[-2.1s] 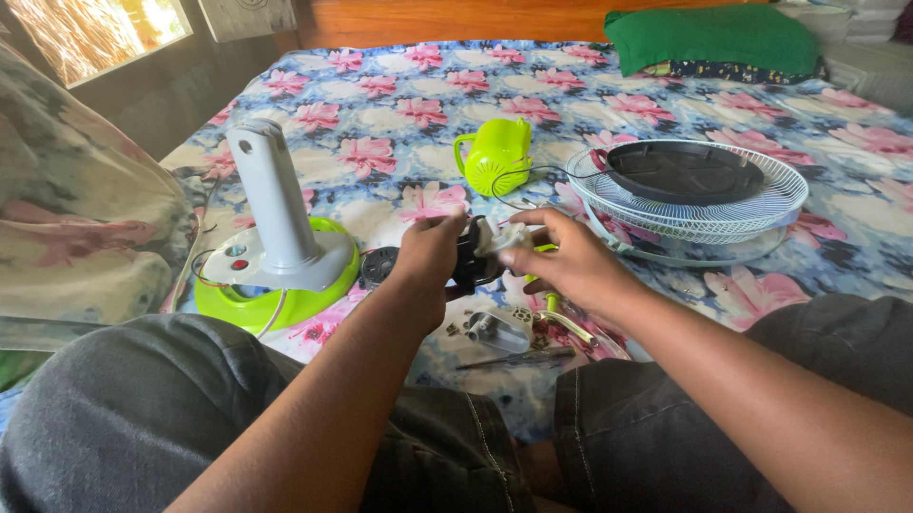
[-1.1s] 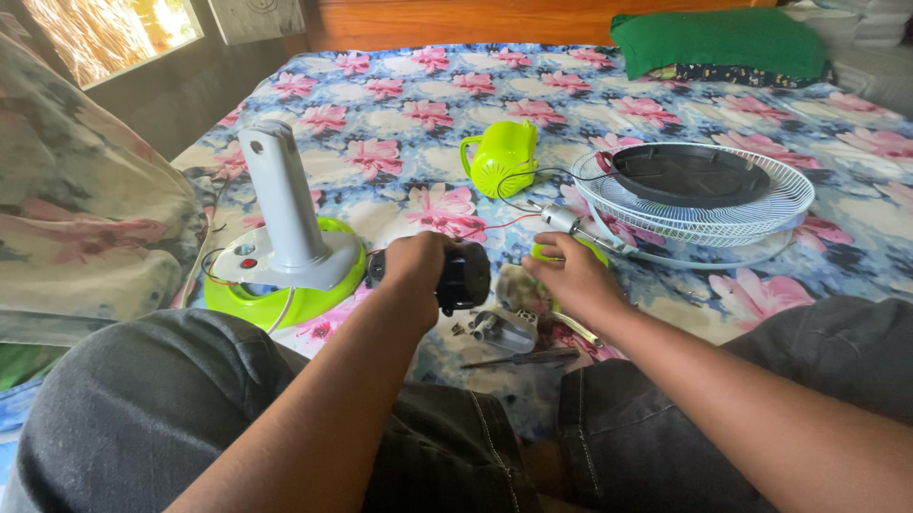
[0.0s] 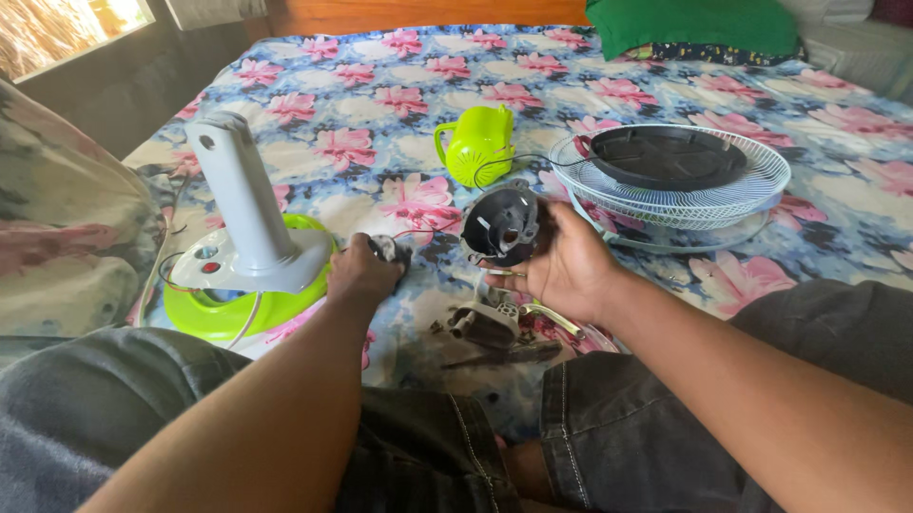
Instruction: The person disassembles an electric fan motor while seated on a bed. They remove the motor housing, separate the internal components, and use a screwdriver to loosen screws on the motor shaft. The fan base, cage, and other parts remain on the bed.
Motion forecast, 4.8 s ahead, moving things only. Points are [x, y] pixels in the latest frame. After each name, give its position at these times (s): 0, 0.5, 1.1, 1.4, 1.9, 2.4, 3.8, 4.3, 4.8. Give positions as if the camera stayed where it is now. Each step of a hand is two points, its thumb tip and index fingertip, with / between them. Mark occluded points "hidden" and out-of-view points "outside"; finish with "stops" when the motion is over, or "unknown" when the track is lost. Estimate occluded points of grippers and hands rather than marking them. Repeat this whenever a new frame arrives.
black motor housing half with metal rod: [385, 254] [404, 190] [402, 170] [394, 118] [370, 164] [379, 170] [374, 204] [358, 225] [395, 233]
black motor housing cup: [502, 224] [517, 221] [478, 247] [445, 298] [379, 276] stops
silver motor with shaft and wires: [531, 210] [531, 210] [531, 210] [531, 210] [531, 210] [531, 210] [508, 204] [536, 128] outside
left hand: [404, 265]/[369, 241] [374, 187]/[410, 197] [360, 166]/[410, 178] [336, 100]/[392, 127] [332, 155]/[372, 164] [339, 165]/[387, 169] [339, 198]/[388, 195] [314, 224]/[369, 210] [365, 226]/[413, 210]
right hand: [544, 198]/[496, 212] [563, 183]/[506, 202] [521, 207]/[483, 233] [479, 254]/[462, 280] [459, 293]/[453, 297] [512, 228]/[522, 245] [524, 191]/[496, 206] [564, 122]/[505, 135] outside

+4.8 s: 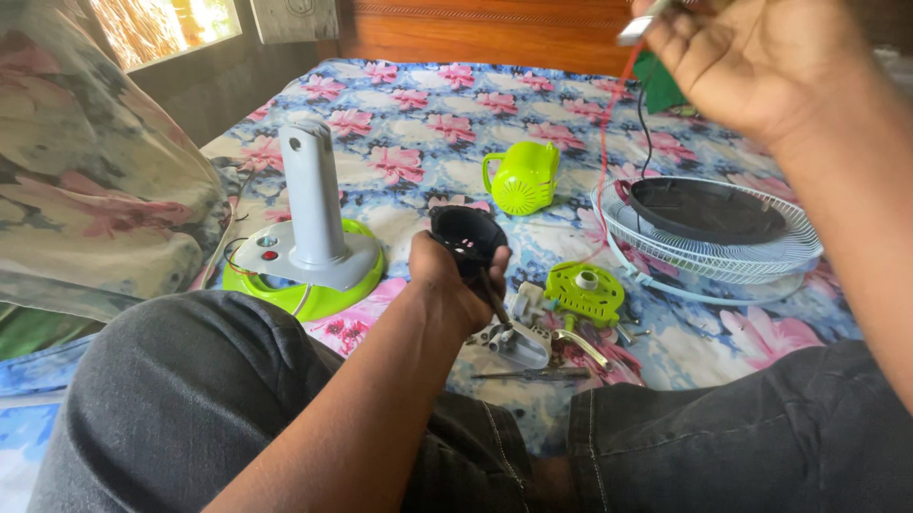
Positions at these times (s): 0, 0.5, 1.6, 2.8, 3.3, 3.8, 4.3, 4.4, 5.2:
black motor housing half with metal rod: [466, 238] [511, 217] [576, 201] [592, 162] [596, 168] [597, 199] [589, 197] [590, 197] [597, 204]
silver motor with shaft and wires: [649, 14] [601, 154] [609, 210] [589, 153] [594, 158] [591, 187] [581, 191] [581, 189] [593, 197]
left hand: [434, 229]/[481, 220] [462, 207]/[529, 212] [551, 200]/[570, 203] [614, 178]/[558, 149] [622, 183]/[559, 153] [620, 207]/[561, 185] [613, 205]/[547, 186] [614, 207]/[549, 189] [632, 216]/[557, 188]
right hand: outside [591, 178]/[606, 147] [600, 219]/[601, 217] [619, 194]/[619, 225] [617, 196]/[616, 219] [598, 198]/[579, 220] [623, 204]/[586, 229] [613, 192]/[578, 221] [601, 216]/[580, 241]

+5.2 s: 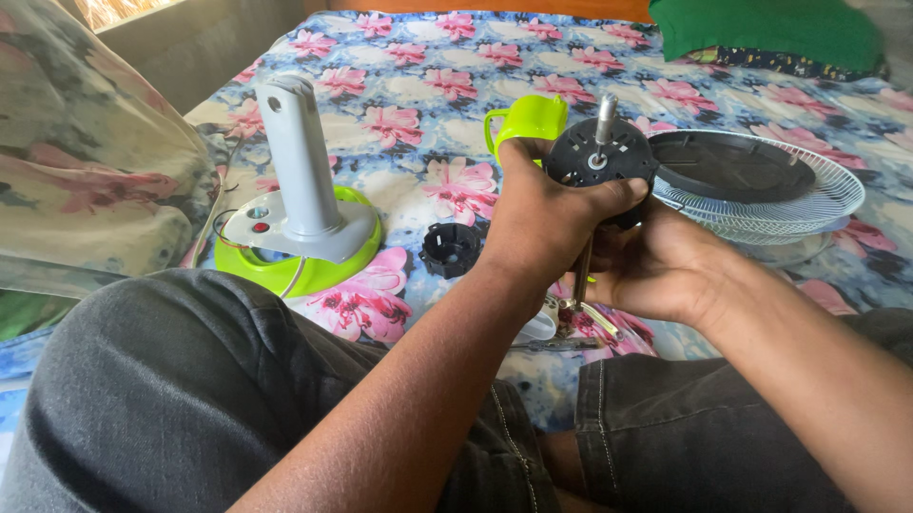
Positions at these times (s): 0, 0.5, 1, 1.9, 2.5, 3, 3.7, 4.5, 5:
black motor housing half with metal rod: [601, 170] [596, 168] [586, 169] [581, 182] [533, 117] [432, 74] [312, 48] [370, 90] [450, 117]
silver motor with shaft and wires: [596, 161] [591, 159] [586, 167] [588, 169] [544, 107] [437, 43] [402, 59] [367, 75] [458, 102]
grey plastic neck bracket: [539, 323] [539, 323] [539, 323] [539, 323] [539, 323] [539, 323] [534, 272] [522, 206] [522, 206]
left hand: [639, 181]/[556, 152] [631, 177]/[551, 152] [624, 188]/[545, 156] [572, 171]/[583, 199] [525, 103]/[548, 130] [412, 53]/[442, 60] [271, 6]/[307, 19] [352, 71]/[377, 84] [440, 105]/[458, 123]
right hand: [605, 183]/[582, 211] [618, 177]/[606, 202] [619, 151]/[584, 193] [608, 169]/[575, 185] [564, 104]/[545, 118] [562, 110]/[556, 147] [545, 282]/[556, 270] [560, 264]/[554, 259] [548, 253]/[551, 255]

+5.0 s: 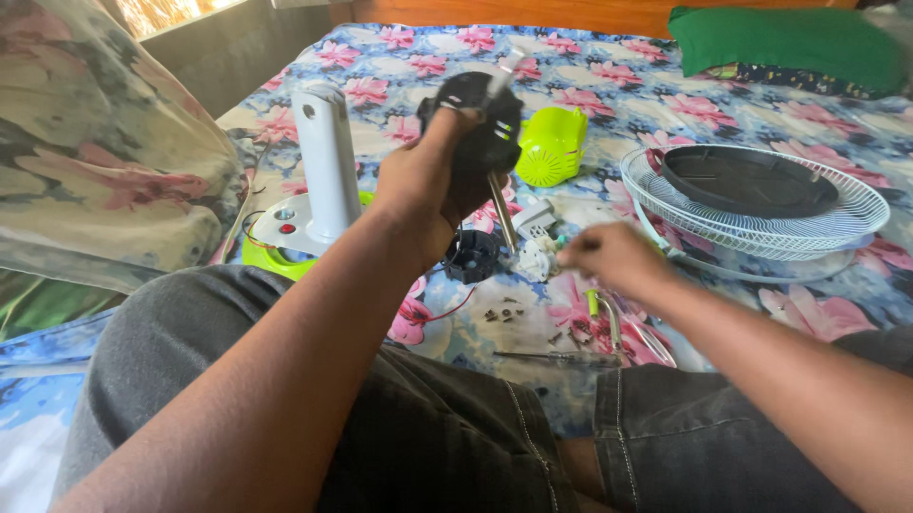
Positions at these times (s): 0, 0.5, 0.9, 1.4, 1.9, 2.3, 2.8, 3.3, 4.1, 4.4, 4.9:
black motor housing half with metal rod: [474, 125] [551, 173] [569, 161] [576, 157] [573, 156] [571, 153] [576, 151] [580, 146] [611, 145] stops
silver motor with shaft and wires: [482, 111] [553, 159] [566, 149] [568, 146] [570, 146] [573, 145] [564, 138] [569, 133] [608, 133] [608, 134] [616, 126]
left hand: [465, 114]/[481, 131] [539, 156]/[562, 181] [548, 148]/[574, 180] [551, 144]/[587, 182] [554, 142]/[583, 175] [553, 133]/[578, 156] [529, 114]/[582, 170] [537, 113]/[585, 164] [567, 108]/[620, 167] [507, 136]/[613, 158] [539, 167]/[612, 164]
right hand: [565, 259]/[567, 261] [604, 132]/[597, 133] [623, 111]/[618, 115] [629, 102]/[627, 110] [632, 99]/[635, 114] [632, 97]/[636, 113] [630, 96]/[634, 112] [644, 89]/[641, 101] [645, 66]/[648, 77] [645, 68]/[640, 81] [657, 55]/[663, 87]

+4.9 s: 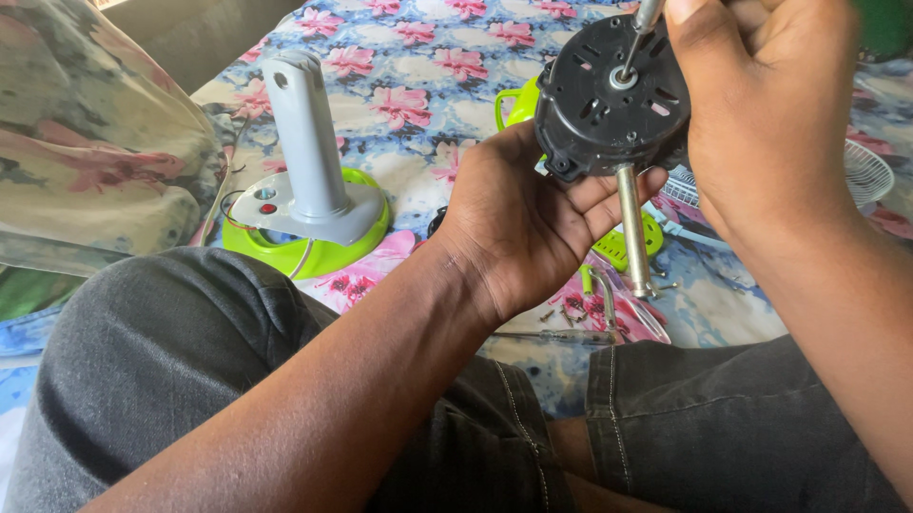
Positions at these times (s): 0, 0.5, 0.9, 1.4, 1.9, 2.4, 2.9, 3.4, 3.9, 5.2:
black motor housing half with metal rod: [613, 97] [610, 101] [616, 97] [621, 100] [621, 102] [598, 150] [570, 147] [581, 129] [600, 116] [608, 134]
silver motor with shaft and wires: [623, 78] [619, 84] [624, 80] [629, 86] [629, 94] [612, 145] [580, 139] [596, 118] [613, 107] [627, 116]
left hand: [536, 129]/[617, 124] [548, 139]/[623, 141] [558, 142]/[619, 146] [553, 137]/[628, 141] [555, 137]/[622, 137] [536, 187]/[575, 200] [522, 180]/[553, 194] [536, 165]/[567, 167] [545, 157]/[569, 148] [559, 172]/[585, 183]
right hand: outside/[680, 29] outside/[661, 12] outside/[665, 38] [690, 2]/[679, 24] outside/[666, 21] [688, 54]/[697, 53] [553, 197]/[578, 128] [565, 187]/[584, 114] [580, 180]/[612, 100] [612, 194]/[646, 145]

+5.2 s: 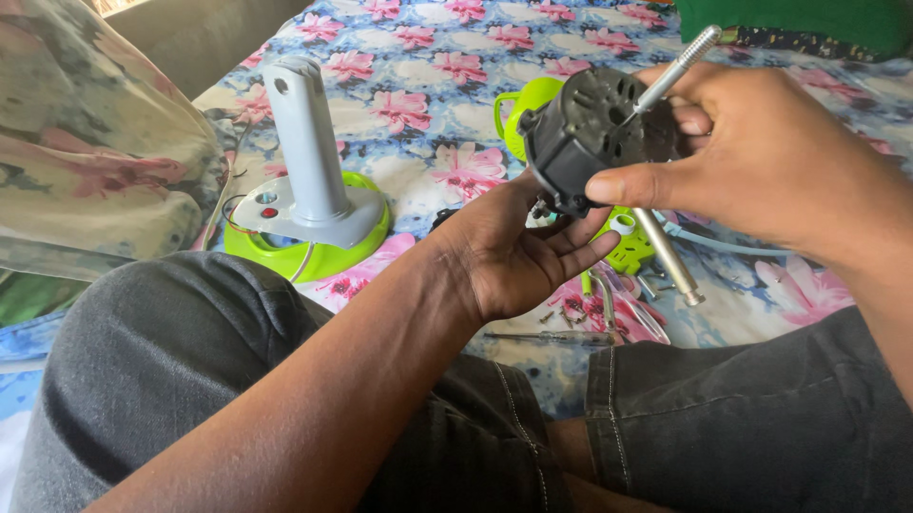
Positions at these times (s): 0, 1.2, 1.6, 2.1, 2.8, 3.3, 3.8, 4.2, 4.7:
black motor housing half with metal rod: [599, 138] [584, 177] [567, 201] [571, 209] [568, 211] [575, 193] [577, 193] [569, 193] [567, 190]
silver motor with shaft and wires: [618, 121] [598, 165] [581, 190] [581, 196] [576, 195] [582, 183] [582, 184] [574, 185] [571, 178]
left hand: [552, 176]/[578, 186] [522, 115]/[586, 174] [538, 143]/[560, 193] [560, 150]/[580, 197] [547, 154]/[578, 213] [571, 188]/[589, 204] [570, 196]/[581, 210] [561, 190]/[576, 206] [565, 188]/[578, 208]
right hand: [603, 198]/[636, 149] [565, 242]/[565, 167] [557, 260]/[584, 159] [564, 268]/[591, 188] [558, 258]/[579, 165] [561, 248]/[591, 168] [556, 249]/[593, 163] [604, 233]/[597, 175] [650, 229]/[632, 219]

